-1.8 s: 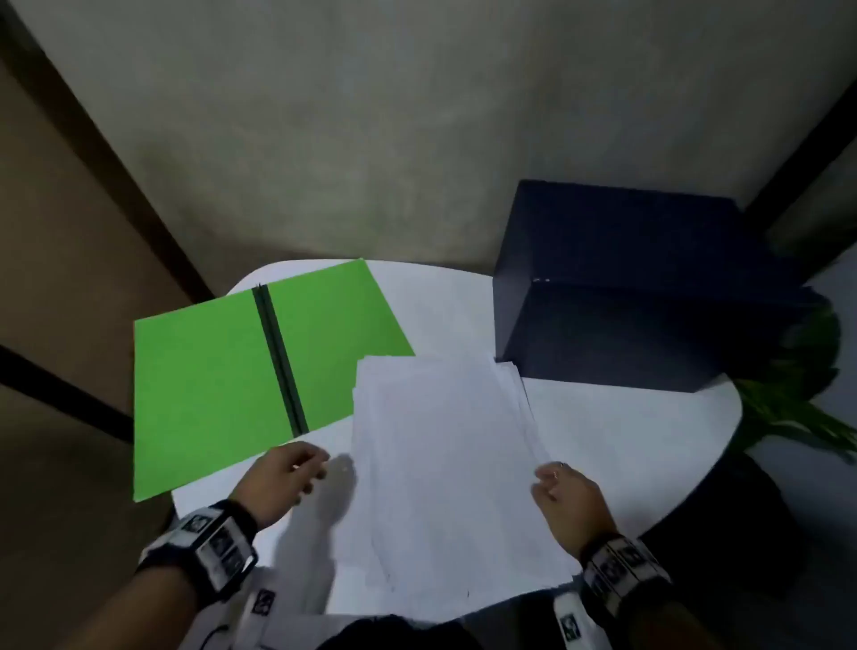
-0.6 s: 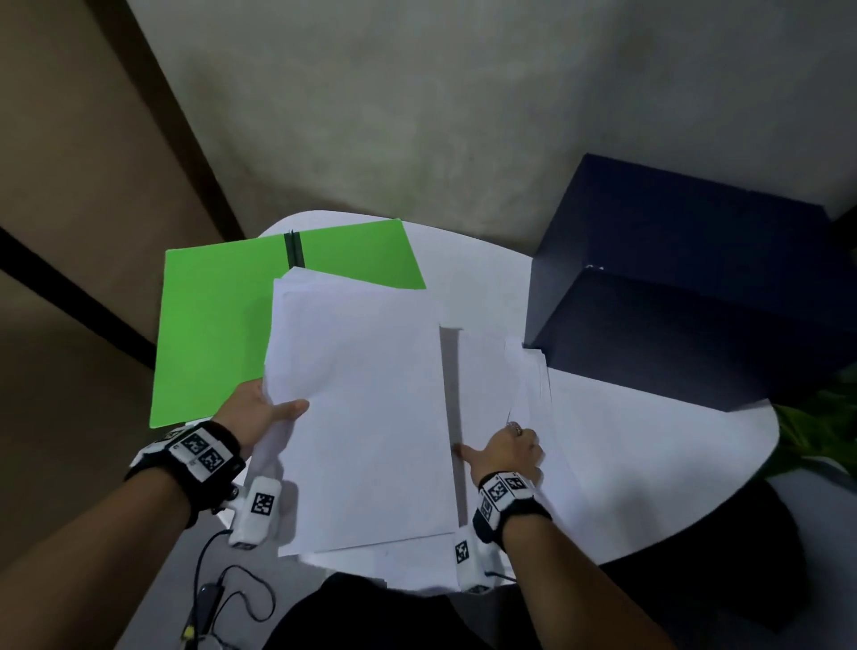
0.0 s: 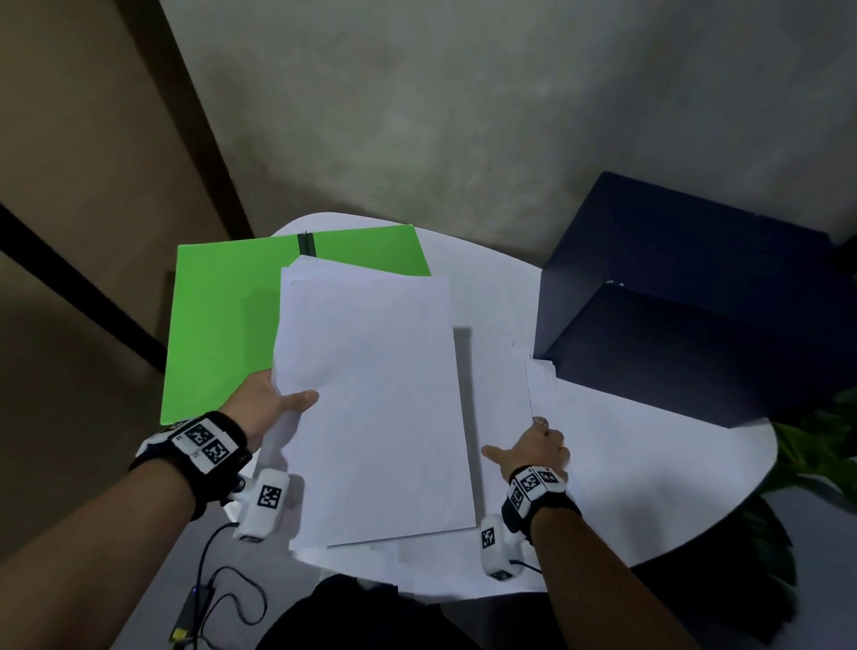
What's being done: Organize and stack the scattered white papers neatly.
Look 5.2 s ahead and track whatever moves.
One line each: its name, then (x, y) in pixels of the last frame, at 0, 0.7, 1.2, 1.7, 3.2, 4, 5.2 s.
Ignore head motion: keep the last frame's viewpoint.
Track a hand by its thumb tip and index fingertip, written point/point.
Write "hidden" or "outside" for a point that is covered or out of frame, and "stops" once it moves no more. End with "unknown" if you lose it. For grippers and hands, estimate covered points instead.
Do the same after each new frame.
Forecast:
stack of white papers: (375, 402) (377, 447) (391, 440) (368, 411) (394, 435) (376, 422) (393, 348)
fanned bunch of white sheets: (506, 415) (542, 309) hidden hidden hidden hidden hidden
bunch of white sheets: hidden hidden (503, 428) (503, 428) (503, 428) (503, 409) hidden
left hand: (318, 398)/(314, 383) (337, 417)/(327, 420) (345, 421)/(322, 404) (315, 410)/(315, 392) (341, 413)/(316, 398) (317, 411)/(317, 402) (328, 361)/(328, 329)
right hand: (484, 452)/(538, 426) (615, 306)/(620, 305) (487, 430)/(505, 412) (480, 456)/(532, 443) (487, 431)/(507, 413) (535, 419)/(548, 413) (451, 371)/(497, 342)

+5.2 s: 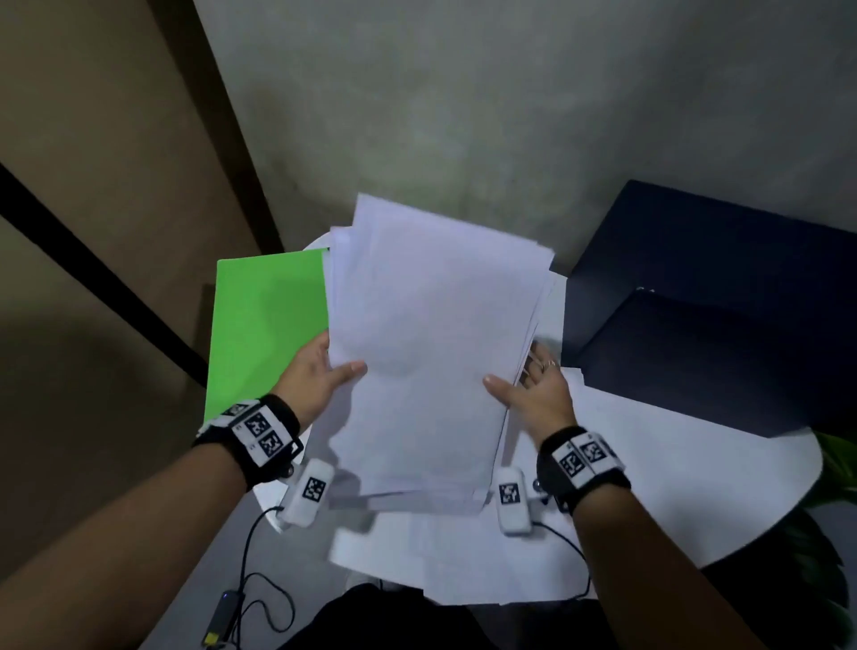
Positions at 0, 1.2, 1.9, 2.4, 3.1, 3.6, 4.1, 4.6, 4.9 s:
stack of white papers: (426, 355) (390, 351) (391, 368) (411, 447) (410, 441) (405, 442) (402, 442) (422, 433) (411, 440)
bunch of white sheets: (489, 536) (515, 467) (528, 454) (584, 319) hidden hidden hidden hidden hidden
bunch of white sheets: hidden hidden hidden hidden (527, 454) (532, 463) (562, 375) hidden hidden
left hand: (363, 368)/(363, 337) (341, 360)/(331, 371) (335, 368)/(295, 388) (374, 431)/(348, 448) (361, 426)/(341, 421) (358, 423)/(334, 414) (352, 428)/(329, 412) (328, 381)/(328, 413) (356, 422)/(332, 414)
right hand: (482, 377)/(526, 350) (522, 469)/(551, 446) (530, 460)/(572, 436) (640, 345)/(657, 330) (512, 436)/(546, 415) (557, 461)/(594, 447) (614, 372)/(625, 366) (511, 404)/(526, 383) (521, 446)/(562, 428)

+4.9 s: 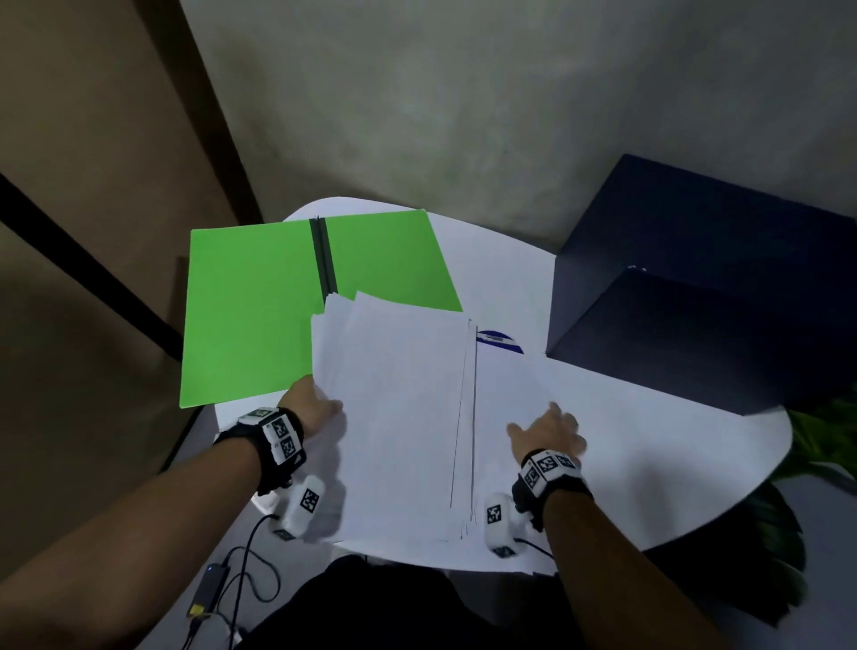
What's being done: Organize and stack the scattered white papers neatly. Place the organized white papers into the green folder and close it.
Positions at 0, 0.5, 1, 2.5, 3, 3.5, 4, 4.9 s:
stack of white papers: (396, 418) (385, 417) (383, 418) (381, 416) (376, 415) (423, 460) (448, 427) (481, 293)
bunch of white sheets: (509, 449) (499, 451) (495, 452) (472, 443) (497, 387) (491, 341) hidden hidden
left hand: (341, 400)/(315, 392) (327, 402)/(295, 386) (326, 403)/(294, 387) (324, 402)/(293, 386) (321, 399)/(293, 383) (376, 395)/(378, 388) (395, 367)/(375, 369) (379, 278)/(389, 276)
right hand: (506, 424)/(547, 406) (500, 433)/(541, 435) (483, 433)/(532, 429) (458, 420)/(471, 425) (519, 386)/(532, 376) (552, 329)/(567, 317) (504, 408)/(528, 384) (543, 333)/(565, 325)

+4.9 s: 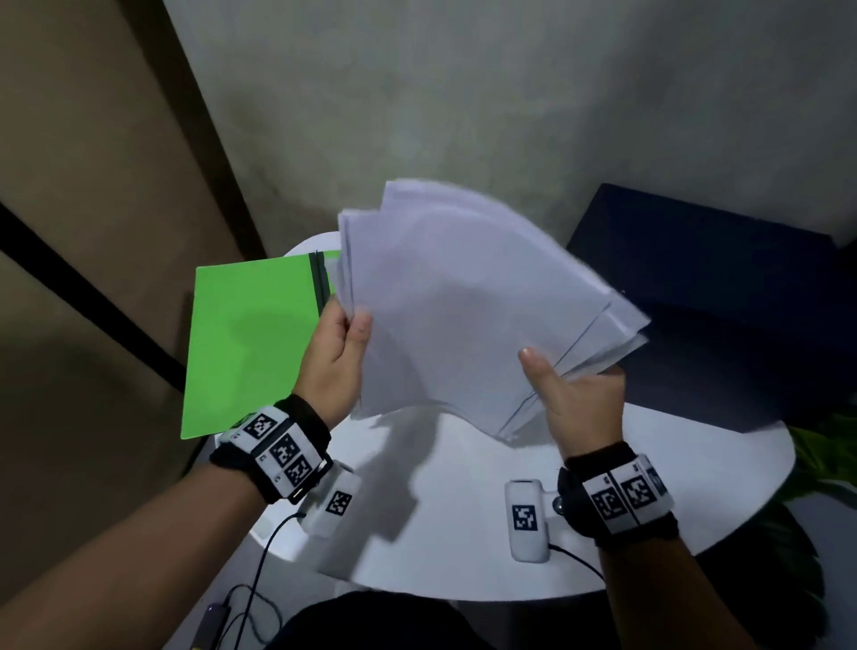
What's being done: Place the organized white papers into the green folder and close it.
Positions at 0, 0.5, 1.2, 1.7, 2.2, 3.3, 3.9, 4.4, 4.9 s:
stack of white papers: (462, 319) (446, 352) (450, 351) (446, 353) (450, 353) (446, 363) (448, 363) (448, 353) (452, 359)
left hand: (365, 308)/(376, 306) (373, 280)/(357, 261) (391, 248)/(396, 245) (377, 242)/(382, 256) (400, 293)/(380, 260) (406, 307)/(384, 287) (383, 281)/(381, 274) (394, 286)/(379, 258) (406, 335)/(401, 301)
right hand: (523, 355)/(543, 347) (529, 321)/(546, 301) (518, 340)/(578, 298) (520, 326)/(526, 305) (498, 354)/(526, 327) (549, 303)/(569, 292) (512, 336)/(539, 312) (504, 337)/(531, 316) (505, 351)/(526, 335)

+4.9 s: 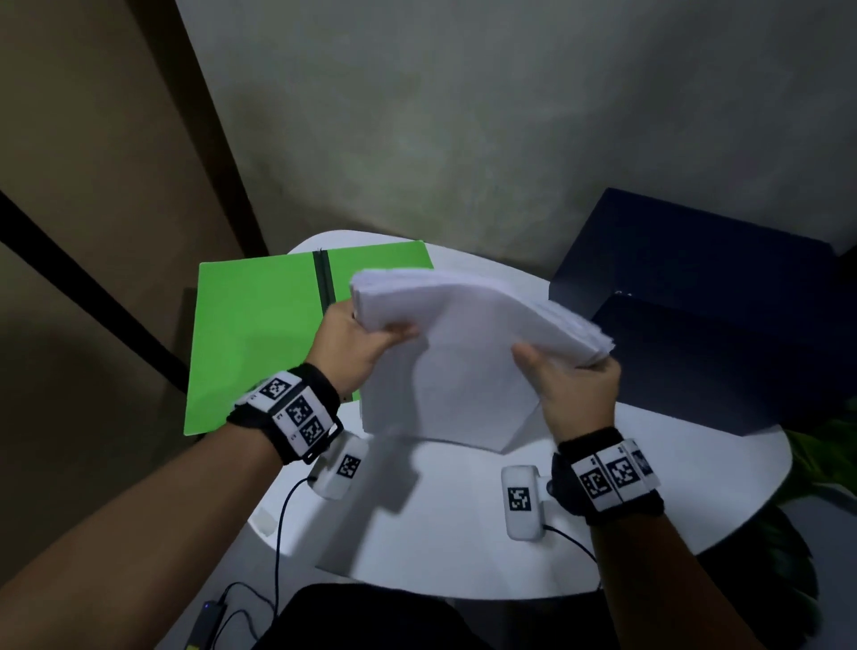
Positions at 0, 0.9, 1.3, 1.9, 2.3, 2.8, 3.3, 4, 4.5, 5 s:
stack of white papers: (462, 359) (462, 366) (452, 377) (468, 349) (466, 326) (463, 393) (459, 397) (459, 396) (463, 401) (508, 309)
left hand: (416, 334)/(413, 301) (398, 357)/(399, 330) (403, 352)/(387, 316) (459, 306)/(442, 290) (361, 285)/(364, 260) (371, 370)/(370, 350) (371, 326)/(375, 332) (397, 354)/(405, 333) (441, 369)/(442, 346) (427, 313)/(433, 302)
right hand: (515, 352)/(536, 336) (518, 371)/(541, 346) (502, 370)/(526, 344) (494, 307)/(514, 290) (541, 356)/(564, 341) (548, 407)/(563, 398) (575, 392)/(572, 392) (549, 404)/(551, 378) (556, 396)/(551, 395) (559, 334)/(587, 318)

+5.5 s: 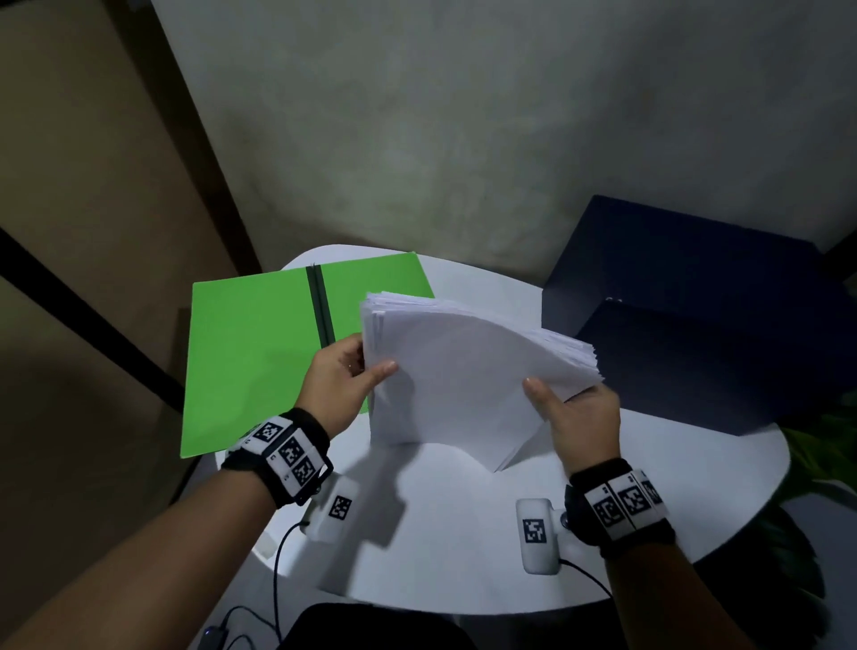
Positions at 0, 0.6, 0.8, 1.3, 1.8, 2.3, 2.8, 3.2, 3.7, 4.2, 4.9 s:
stack of white papers: (466, 378) (471, 374) (474, 380) (472, 386) (472, 375) (480, 371) (477, 375) (477, 391) (449, 355) (449, 418) (447, 406)
left hand: (396, 363)/(393, 343) (400, 305)/(399, 278) (419, 336)/(413, 309) (396, 315)/(401, 309) (380, 298)/(404, 284) (392, 293)/(404, 275) (427, 328)/(400, 288) (453, 341)/(421, 241) (353, 332)/(346, 305) (367, 385)/(346, 362) (378, 360)/(375, 339)
right hand: (523, 379)/(538, 372) (517, 372)/(541, 349) (524, 359)/(540, 342) (543, 351)/(559, 340) (517, 384)/(557, 345) (515, 378)/(554, 345) (520, 376)/(540, 361) (494, 359)/(509, 350) (533, 374)/(579, 343) (526, 427)/(549, 415) (533, 414)/(535, 384)

